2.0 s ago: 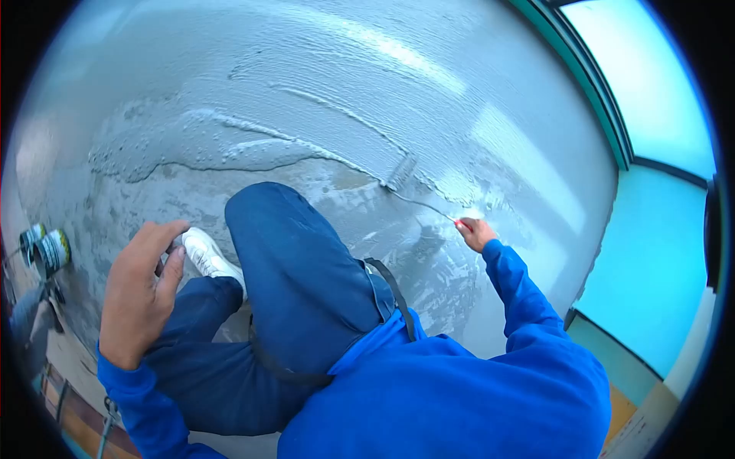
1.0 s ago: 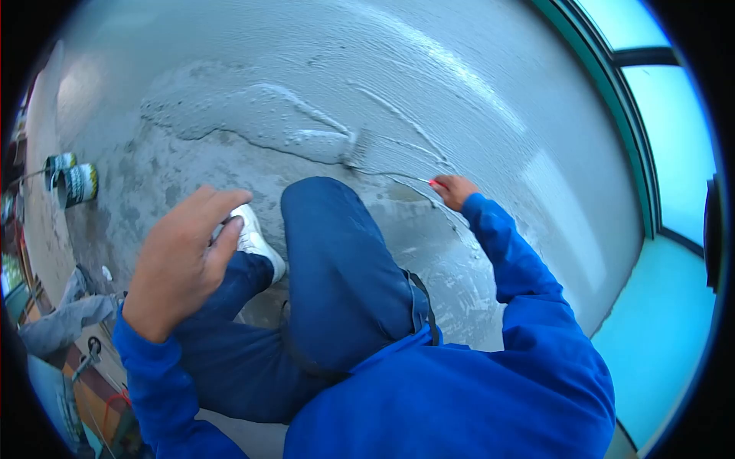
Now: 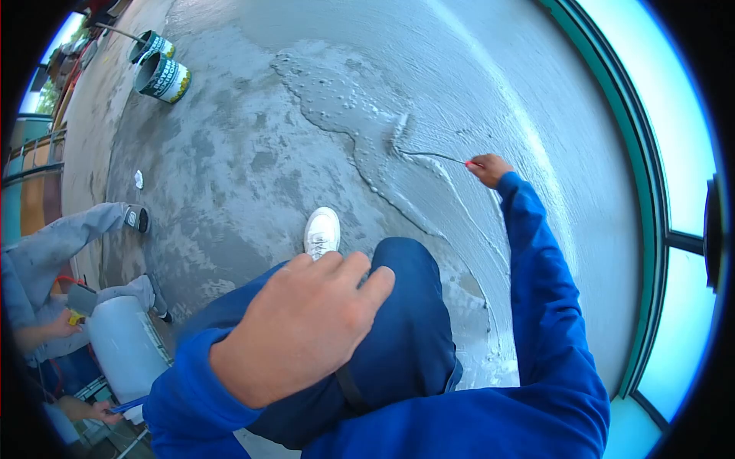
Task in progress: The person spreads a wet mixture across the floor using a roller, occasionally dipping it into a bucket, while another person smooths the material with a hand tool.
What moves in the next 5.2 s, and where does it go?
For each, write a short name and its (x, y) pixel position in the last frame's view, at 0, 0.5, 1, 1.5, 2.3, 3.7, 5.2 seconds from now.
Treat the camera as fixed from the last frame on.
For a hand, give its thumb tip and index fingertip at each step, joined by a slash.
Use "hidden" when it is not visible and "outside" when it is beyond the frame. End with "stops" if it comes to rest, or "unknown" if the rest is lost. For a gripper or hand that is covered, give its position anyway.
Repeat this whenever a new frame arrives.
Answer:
small paint roller with red handle: (427, 154) (307, 112) (460, 239) (496, 383) (493, 294) (455, 141) (387, 150)
left hand: (358, 311)/(377, 280) (349, 302)/(357, 287) (410, 316)/(430, 293) (475, 291)/(487, 278) (472, 283)/(477, 269) (410, 276)/(430, 255) (443, 271)/(455, 253)
right hand: (468, 165)/(470, 164) (339, 117)/(351, 118) (486, 270)/(486, 272) (506, 413)/(506, 412) (511, 325)/(508, 323) (483, 168)/(484, 171) (413, 171)/(417, 174)

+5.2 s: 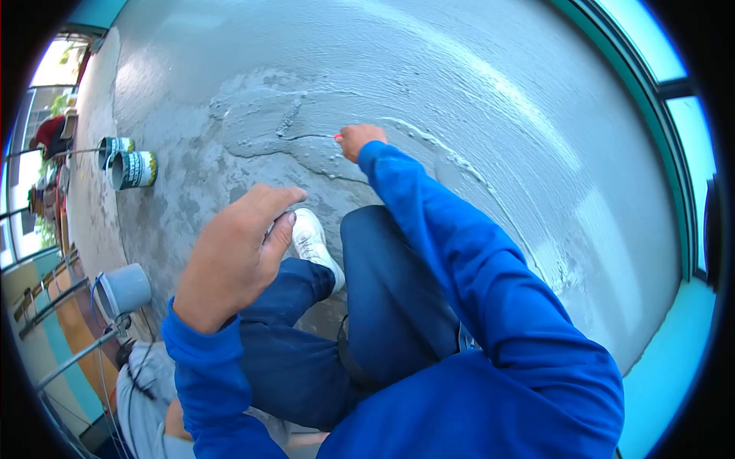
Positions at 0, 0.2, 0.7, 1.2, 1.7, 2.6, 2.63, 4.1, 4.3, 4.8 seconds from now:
small paint roller with red handle: (308, 137) (303, 152) (495, 231) (492, 226) (311, 174) (559, 303) (560, 304) (551, 293) (534, 287) (575, 348)
left hand: (288, 216)/(300, 196) (267, 217)/(278, 196) (329, 214)/(346, 195) (336, 220)/(353, 198) (254, 223)/(265, 202) (380, 205)/(394, 187) (381, 205)/(395, 187) (394, 209)/(403, 195) (393, 206)/(402, 193) (488, 166)/(494, 153)
right hand: (338, 141)/(347, 142) (330, 154)/(342, 156) (530, 254)/(530, 252) (531, 255)/(531, 251) (344, 175)/(352, 175) (578, 327)/(579, 326) (579, 327)/(579, 326) (570, 324)/(571, 322) (553, 315)/(554, 313) (583, 367)/(585, 367)

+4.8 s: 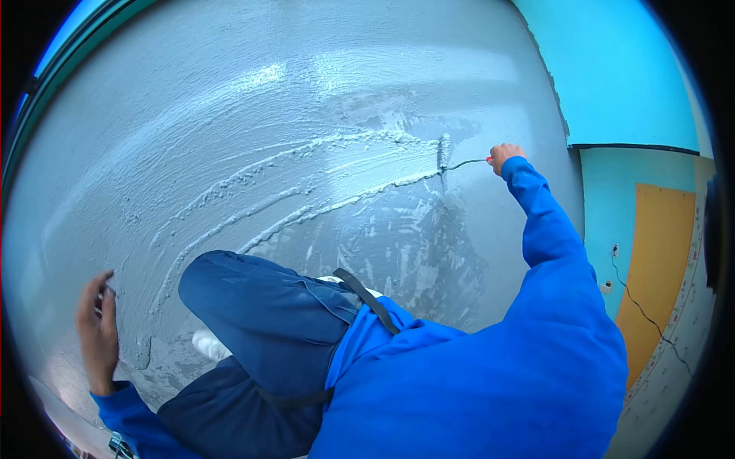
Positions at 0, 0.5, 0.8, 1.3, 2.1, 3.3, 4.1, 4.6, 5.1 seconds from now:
small paint roller with red handle: (463, 163) (395, 205) (369, 207) (396, 201) (487, 142) (489, 131) (374, 155) (477, 128) (461, 122)
left hand: (106, 292)/(106, 275) (120, 54)/(128, 29) (113, 45)/(124, 13) (152, 15)/outside (206, 161)/(217, 139) (200, 174)/(212, 157) (197, 182)/(208, 168) (212, 177)/(224, 164) (213, 173)/(222, 162)
right hand: (491, 163)/(495, 160) (438, 208)/(449, 194) (395, 199)/(402, 195) (397, 211)/(403, 204) (488, 142)/(491, 142) (489, 134)/(492, 132) (367, 171)/(376, 162) (478, 134)/(481, 129) (452, 132)/(458, 124)

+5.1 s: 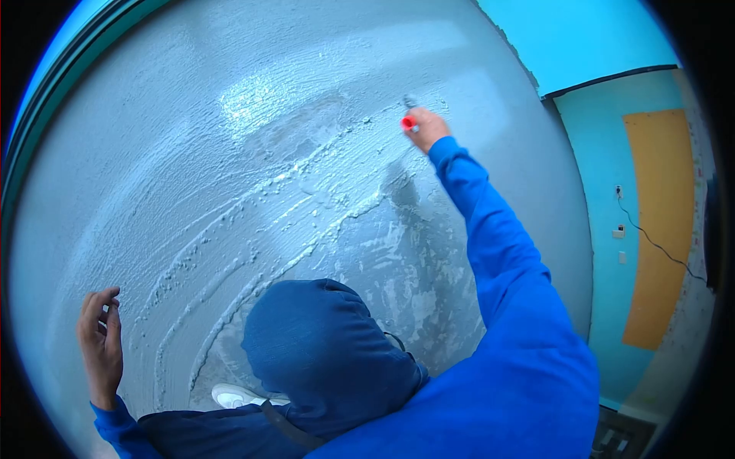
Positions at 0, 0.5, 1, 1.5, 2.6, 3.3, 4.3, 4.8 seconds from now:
small paint roller with red handle: (410, 114) (378, 123) (441, 99) (257, 228) (407, 191) (452, 154) (444, 122) (388, 118)
left hand: (113, 311)/(117, 295) (114, 312)/(118, 297) (119, 312)/(122, 297) (110, 330)/(112, 316) (122, 333)/(125, 320) (129, 331)/(134, 318) (132, 305)/(137, 292) (126, 304)/(129, 291)
right hand: (403, 130)/(407, 118) (370, 139)/(375, 133) (439, 106)/(442, 100) (256, 242)/(258, 229) (395, 220)/(396, 208) (448, 170)/(450, 163) (440, 138)/(439, 129) (379, 138)/(379, 129)

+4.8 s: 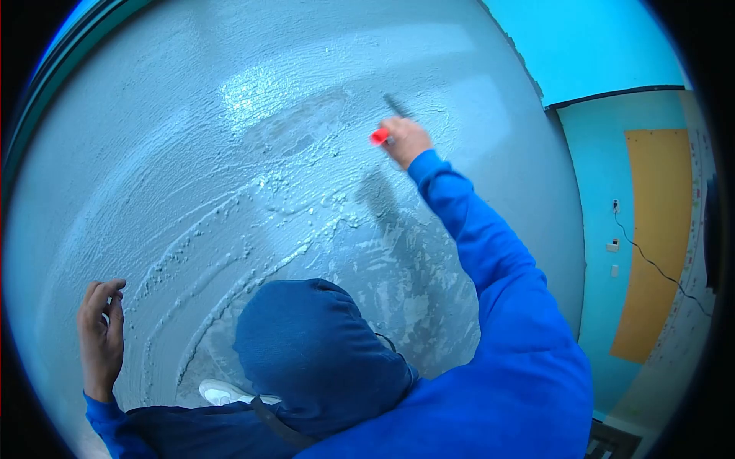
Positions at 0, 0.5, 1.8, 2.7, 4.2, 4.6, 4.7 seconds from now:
small paint roller with red handle: (393, 119) (413, 91) (458, 148) (433, 233) (436, 246) (484, 167) (487, 153)
left hand: (115, 301)/(119, 288) (116, 301)/(121, 288) (127, 302)/(136, 290) (136, 291)/(143, 282) (133, 292)/(142, 283) (133, 304)/(141, 294) (133, 307)/(141, 295)
right hand: (382, 139)/(383, 130) (411, 105)/(414, 97) (444, 162)/(446, 156) (422, 265)/(422, 255) (429, 268)/(432, 262) (476, 182)/(477, 173) (483, 164)/(486, 155)

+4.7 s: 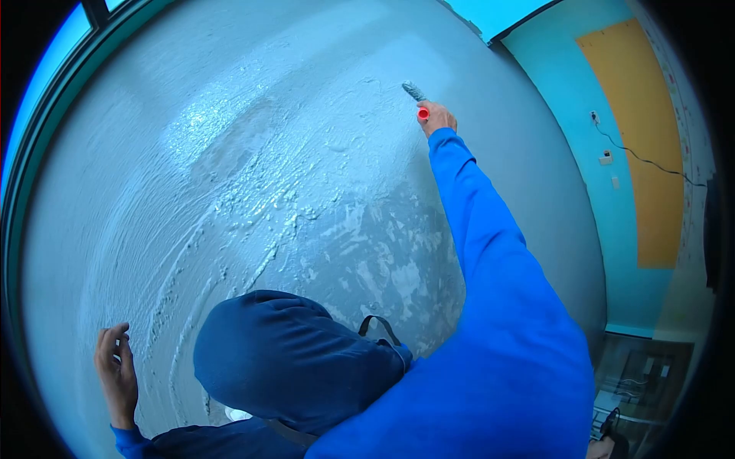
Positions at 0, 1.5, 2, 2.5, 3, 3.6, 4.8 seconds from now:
small paint roller with red handle: (420, 102) (364, 69) (186, 210) (148, 308) (186, 228) (206, 210) (278, 74)
left hand: (122, 339)/(126, 328) (122, 333)/(124, 324) (105, 354)/(106, 345) (86, 368)/(84, 356) (84, 382)/(80, 370) (83, 372)/(82, 361) (87, 335)/(89, 322)
right hand: (421, 114)/(420, 105) (363, 73)/(366, 66) (173, 208)/(181, 198) (131, 271)/(138, 264) (177, 179)/(186, 176) (193, 157)/(205, 154) (265, 47)/(281, 42)

